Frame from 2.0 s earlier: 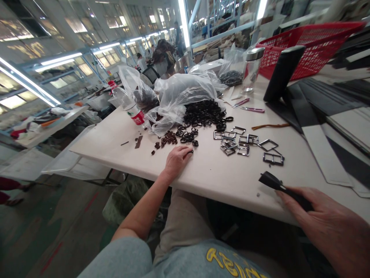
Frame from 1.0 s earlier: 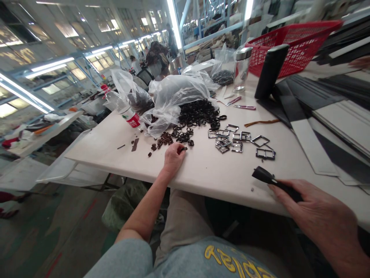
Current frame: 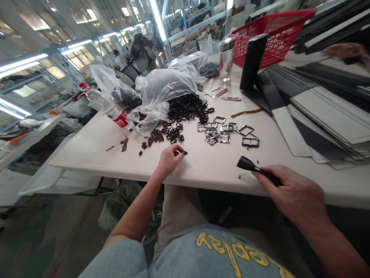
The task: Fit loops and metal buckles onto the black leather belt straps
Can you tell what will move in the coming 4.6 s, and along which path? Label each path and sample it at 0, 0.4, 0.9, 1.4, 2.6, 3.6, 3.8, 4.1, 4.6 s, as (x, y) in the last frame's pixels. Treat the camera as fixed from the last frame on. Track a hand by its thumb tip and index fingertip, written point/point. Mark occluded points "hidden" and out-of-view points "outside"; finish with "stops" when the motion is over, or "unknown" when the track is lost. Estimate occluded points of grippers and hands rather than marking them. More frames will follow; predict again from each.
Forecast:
black leather belt strap: (259, 170) (239, 181) (240, 182) (239, 181) (239, 181) (234, 192) (238, 191) (241, 190) (247, 183)
small black belt loop: (184, 153) (221, 167) (221, 170) (221, 172) (223, 174) (229, 188) (236, 189) hidden hidden
left hand: (184, 153)/(184, 153) (219, 168)/(217, 165) (224, 177)/(219, 177) (221, 173)/(217, 179) (225, 181)/(221, 168) (230, 188)/(227, 178) (228, 184)/(225, 174) (232, 181)/(228, 174) (231, 166)/(230, 166)
right hand: (257, 172)/(257, 171) (239, 185)/(238, 189) (240, 184)/(239, 188) (240, 184)/(240, 188) (240, 183)/(231, 176) (237, 202)/(239, 190) (239, 202)/(240, 190) (235, 193)/(235, 178) (245, 184)/(243, 179)

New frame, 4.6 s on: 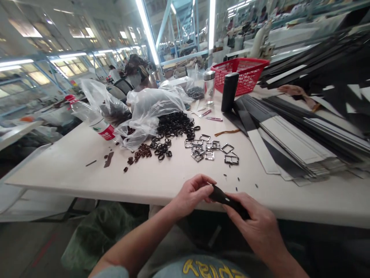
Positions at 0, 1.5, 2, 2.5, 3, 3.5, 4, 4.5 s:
black leather belt strap: (228, 201) (232, 190) (227, 196) (226, 203) (228, 203) (217, 203) (215, 197) (215, 201)
rectangular metal buckle: hidden (189, 172) (214, 189) (216, 197) (221, 197) (207, 188) (215, 193) (217, 196)
left hand: (214, 184)/(213, 184) (187, 172)/(186, 172) (212, 184)/(210, 185) (217, 193)/(216, 189) (215, 200)/(218, 196) (207, 189)/(204, 187) (213, 192)/(212, 187) (213, 197)/(219, 195)
right hand: (227, 202)/(225, 197) (229, 192)/(230, 187) (223, 200)/(218, 198) (220, 207)/(215, 202) (219, 204)/(219, 206) (219, 213)/(218, 217) (219, 208)/(218, 213) (214, 203)/(214, 211)

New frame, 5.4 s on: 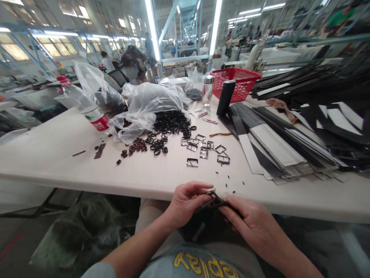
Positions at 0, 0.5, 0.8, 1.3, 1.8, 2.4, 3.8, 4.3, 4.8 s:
black leather belt strap: (219, 202) (223, 215) (235, 134) (215, 160) (215, 155) (214, 156) (214, 153) (212, 154) (207, 155)
small black belt loop: hidden hidden hidden (215, 167) (215, 160) (215, 159) stops
rectangular metal buckle: (214, 198) (213, 214) (207, 192) (214, 185) (218, 175) (221, 172) (218, 171) (217, 173) (213, 174)
small black belt loop: hidden hidden hidden hidden hidden (166, 149) (207, 165) (208, 171) (209, 167)
left hand: (212, 198)/(212, 188) (205, 219)/(211, 218) (206, 195)/(206, 200) (216, 190)/(217, 190) (221, 189)/(220, 188) (166, 156)/(167, 154) (207, 170)/(206, 170) (210, 174)/(204, 170) (211, 167)/(209, 166)
right hand: (221, 205)/(223, 215) (235, 211)/(239, 224) (219, 172)/(212, 169) (211, 188)/(203, 180) (219, 176)/(207, 175) (217, 170)/(212, 173) (215, 171)/(211, 175) (214, 172)/(209, 175) (209, 176)/(206, 180)

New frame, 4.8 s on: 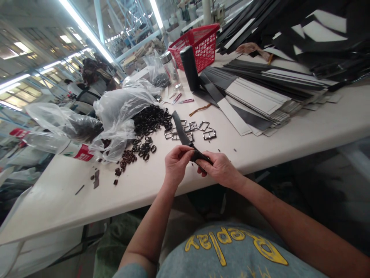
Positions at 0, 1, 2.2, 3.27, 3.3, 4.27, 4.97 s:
black leather belt strap: (186, 141) (193, 138) (190, 150) (122, 141) (122, 137) (337, 7) hidden
rectangular metal buckle: (200, 156) (202, 155) (207, 159) (212, 166) (211, 166) (369, 49) hidden
small black belt loop: (193, 152) (197, 155) (193, 152) (204, 158) (203, 158) hidden hidden
left hand: (193, 151)/(193, 151) (201, 160)/(199, 153) (185, 144)/(193, 144) (203, 156)/(210, 150) (204, 156)/(211, 150) unknown
right hand: (195, 161)/(196, 165) (200, 161)/(200, 162) (199, 159)/(199, 163) (205, 153)/(195, 156) (207, 152)/(196, 157) outside/(369, 30) (222, 115)/(228, 108)

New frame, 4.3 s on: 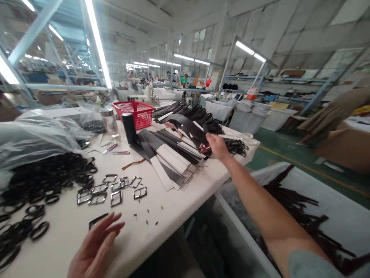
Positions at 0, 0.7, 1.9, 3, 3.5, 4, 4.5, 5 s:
black leather belt strap: (154, 160) (152, 161) (128, 263) outside (117, 276) (144, 220) (140, 226) (126, 241)
small black belt loop: hidden hidden hidden hidden hidden hidden (63, 221) (107, 235)
right hand: (206, 133)/(204, 142) (152, 170)/(157, 165) (179, 248)/(171, 249) (121, 276)/(124, 275) (127, 266)/(127, 269) (145, 223)/(148, 223) (140, 228)/(142, 227) (130, 242)/(132, 244)

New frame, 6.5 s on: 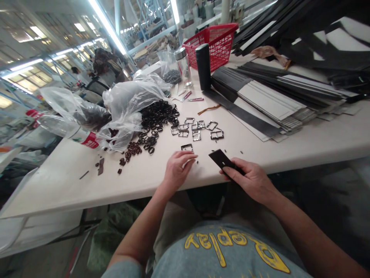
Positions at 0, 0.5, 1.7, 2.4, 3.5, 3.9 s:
black leather belt strap: (225, 164) (225, 164) (217, 171) (232, 194) (206, 167) (208, 171)
rectangular metal buckle: (187, 148) (186, 147) (209, 165) (209, 164) (205, 168) (209, 171)
left hand: (194, 159)/(199, 158) (187, 153)/(189, 144) (205, 158)/(207, 156) (201, 164)/(205, 162) (199, 171)/(196, 159) (202, 176)/(202, 169)
right hand: (222, 169)/(222, 175) (223, 167)/(222, 172) (217, 174)/(216, 181) (220, 177)/(212, 182) (203, 172)/(202, 175) (204, 173)/(206, 179)

